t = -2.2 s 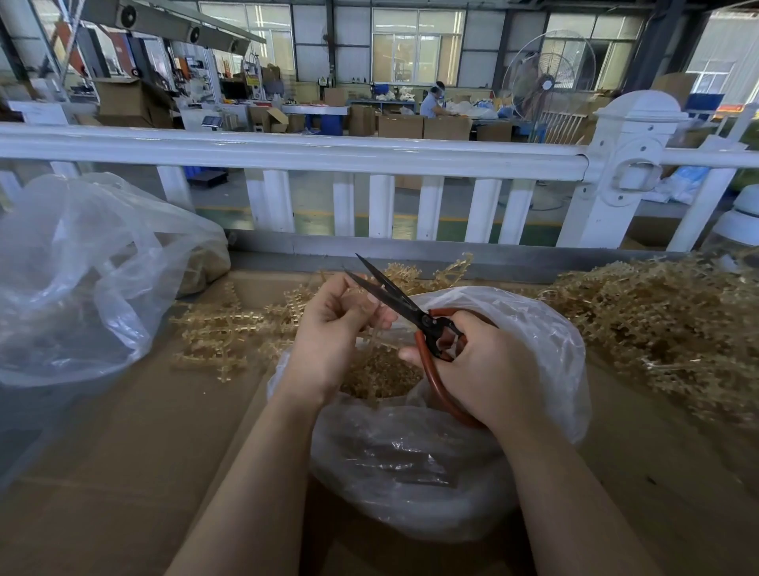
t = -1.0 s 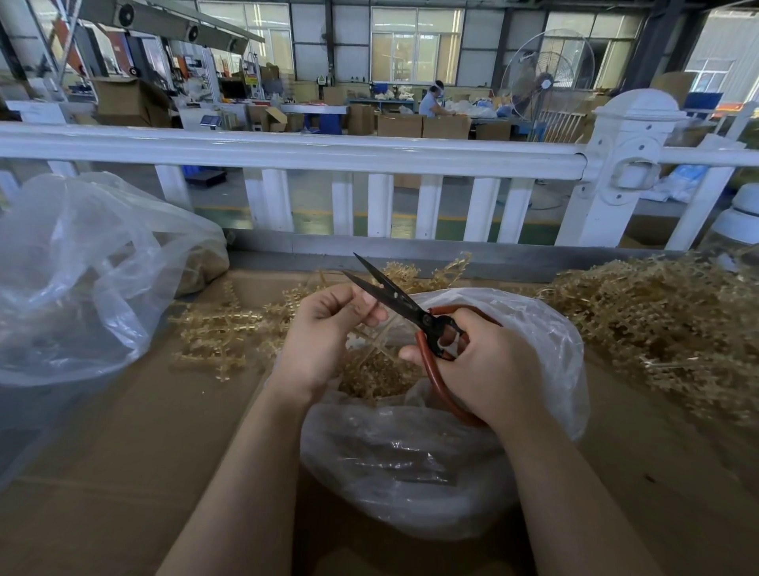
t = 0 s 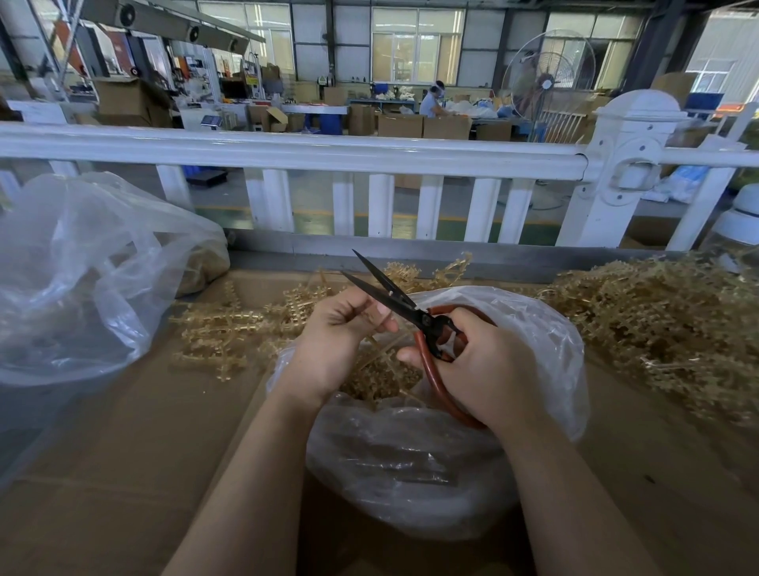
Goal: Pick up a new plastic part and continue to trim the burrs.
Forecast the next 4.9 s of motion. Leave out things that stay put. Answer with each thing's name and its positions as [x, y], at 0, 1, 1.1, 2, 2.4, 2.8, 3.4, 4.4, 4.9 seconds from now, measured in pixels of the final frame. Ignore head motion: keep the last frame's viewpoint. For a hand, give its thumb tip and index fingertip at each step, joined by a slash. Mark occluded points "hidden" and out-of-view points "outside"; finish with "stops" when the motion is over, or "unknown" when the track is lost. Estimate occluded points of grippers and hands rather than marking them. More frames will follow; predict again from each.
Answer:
red-handled scissors: [428, 323] [430, 313] [433, 309] [490, 281] [477, 282] [431, 313] [425, 323] [427, 321] [431, 319]
golden plastic sprig: [382, 344] [392, 346] [395, 345] [427, 319] [412, 298] [373, 278] [364, 282] [365, 274] [369, 289]
left hand: [379, 303]/[387, 314] [395, 304]/[404, 319] [404, 306]/[410, 314] [430, 355]/[427, 340] [407, 316]/[405, 313] [375, 297]/[371, 291] [372, 304]/[371, 293] [372, 296]/[372, 290] [388, 305]/[384, 306]
right hand: [400, 348]/[423, 334] [403, 338]/[411, 332] [406, 334]/[408, 329] [450, 295]/[440, 314] [443, 296]/[440, 307] [402, 342]/[424, 332] [397, 353]/[427, 336] [402, 349]/[426, 335] [412, 336]/[433, 327]

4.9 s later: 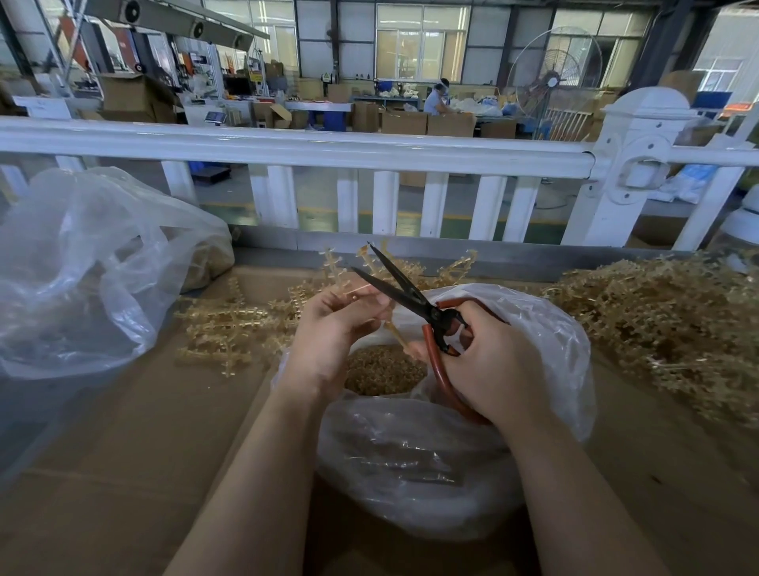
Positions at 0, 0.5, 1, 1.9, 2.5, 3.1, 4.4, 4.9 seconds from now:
golden plastic sprig: [375, 286] [376, 286] [374, 285] [374, 285] [377, 289] [381, 295] [382, 301] [382, 307]
left hand: [393, 302]/[390, 303] [393, 300]/[400, 294] [389, 301]/[395, 295] [366, 283]/[370, 282] [374, 298]/[378, 298] [383, 301]/[380, 298] [390, 303]/[381, 302] [364, 280]/[367, 282]
right hand: [417, 333]/[438, 325] [418, 326]/[445, 337] [417, 329]/[436, 330] [406, 342]/[438, 338] [407, 342]/[429, 320] [406, 337]/[436, 332] [406, 337]/[437, 340] [407, 340]/[438, 344]

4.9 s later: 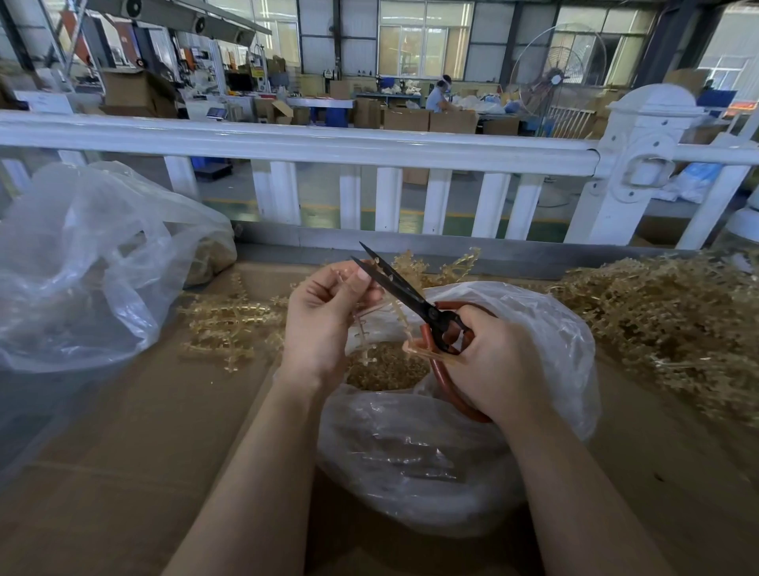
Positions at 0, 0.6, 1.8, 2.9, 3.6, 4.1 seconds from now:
red-handled scissors: [435, 318] [437, 312] [435, 313] [468, 290] [508, 277] [473, 287]
golden plastic sprig: [385, 303] [384, 315] [385, 317] [401, 320] [439, 306] [373, 273]
left hand: [367, 276]/[371, 278] [382, 277]/[387, 286] [379, 287]/[391, 284] [393, 289]/[401, 294] [414, 335]/[422, 319] [368, 283]/[368, 265]
right hand: [411, 336]/[441, 341] [409, 336]/[437, 326] [407, 337]/[433, 328] [434, 309]/[437, 323] [470, 287]/[470, 315] [438, 297]/[445, 320]

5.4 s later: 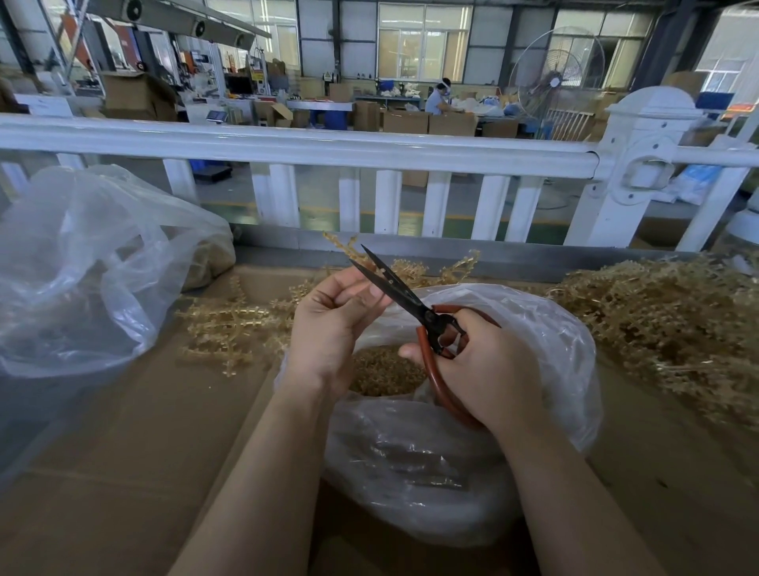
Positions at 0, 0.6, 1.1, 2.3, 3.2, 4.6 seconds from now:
red-handled scissors: [432, 319] [434, 317] [432, 319] [445, 301] [435, 319] [434, 319]
golden plastic sprig: [375, 274] [377, 270] [376, 272] [400, 296] [380, 273] [379, 274]
left hand: [380, 292]/[378, 271] [386, 295]/[388, 284] [389, 299]/[391, 285] [403, 306]/[407, 311] [383, 289]/[391, 298] [383, 293]/[389, 301]
right hand: [403, 346]/[429, 331] [407, 343]/[435, 331] [405, 347]/[434, 337] [415, 320]/[425, 325] [404, 343]/[435, 332] [407, 343]/[440, 339]

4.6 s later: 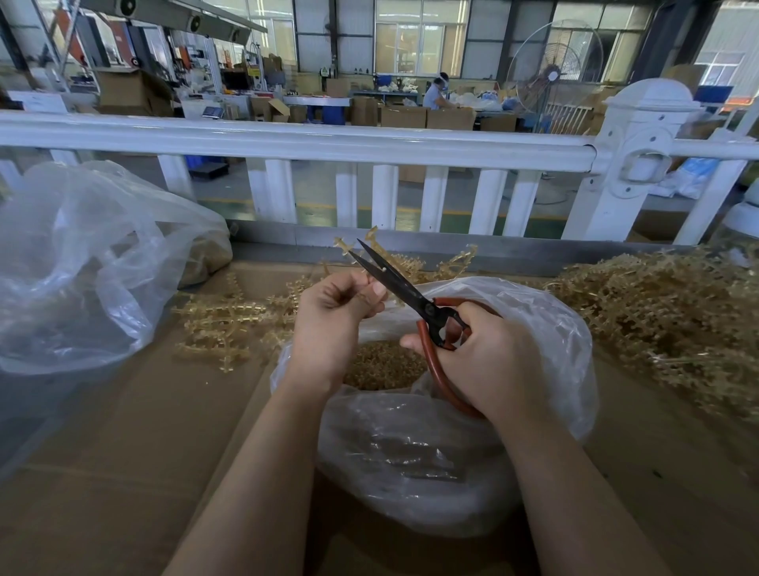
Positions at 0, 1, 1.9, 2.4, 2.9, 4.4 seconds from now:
red-handled scissors: [432, 314] [440, 298] [433, 315] stops
golden plastic sprig: [376, 268] [404, 294] [389, 289] [390, 287] [399, 281] [397, 283]
left hand: [380, 288]/[386, 295] [408, 301]/[406, 306] [377, 296]/[385, 302] [379, 290]/[384, 294] [379, 297]/[387, 297] [374, 290]/[381, 296]
right hand: [404, 337]/[438, 334] [420, 314]/[429, 308] [401, 341]/[431, 328] [407, 336]/[429, 326] [406, 337]/[429, 323] [424, 329]/[439, 332]

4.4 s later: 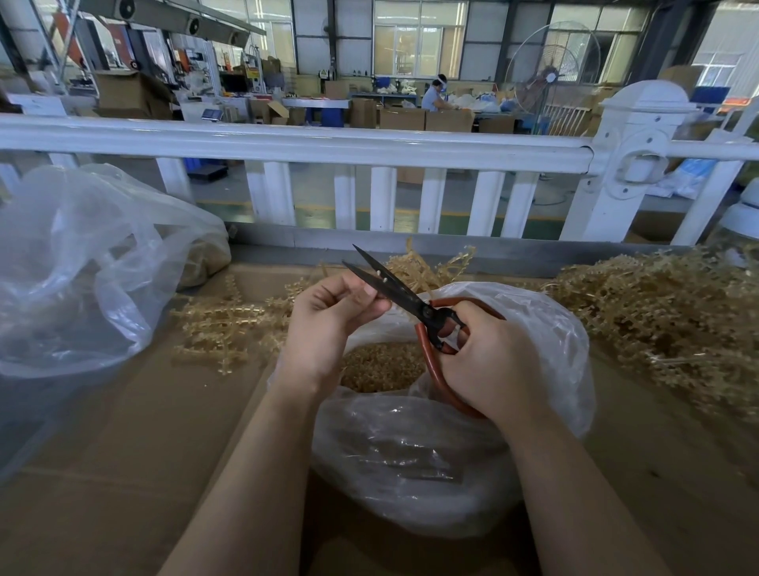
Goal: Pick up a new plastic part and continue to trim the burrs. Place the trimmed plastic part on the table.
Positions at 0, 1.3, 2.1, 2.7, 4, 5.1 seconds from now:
red-handled scissors: [429, 316] [429, 316] [484, 279] [476, 285] [441, 319] [441, 318]
golden plastic sprig: [395, 284] [393, 284] [383, 274] [249, 270] [231, 326] [231, 326]
left hand: [372, 291]/[379, 297] [372, 293]/[383, 287] [325, 275]/[324, 274] [220, 291]/[221, 275] [354, 328]/[364, 301] [362, 298]/[361, 307]
right hand: [422, 330]/[437, 333] [420, 327]/[436, 335] [454, 301]/[453, 311] [451, 308]/[452, 317] [430, 322]/[441, 347] [427, 322]/[438, 343]

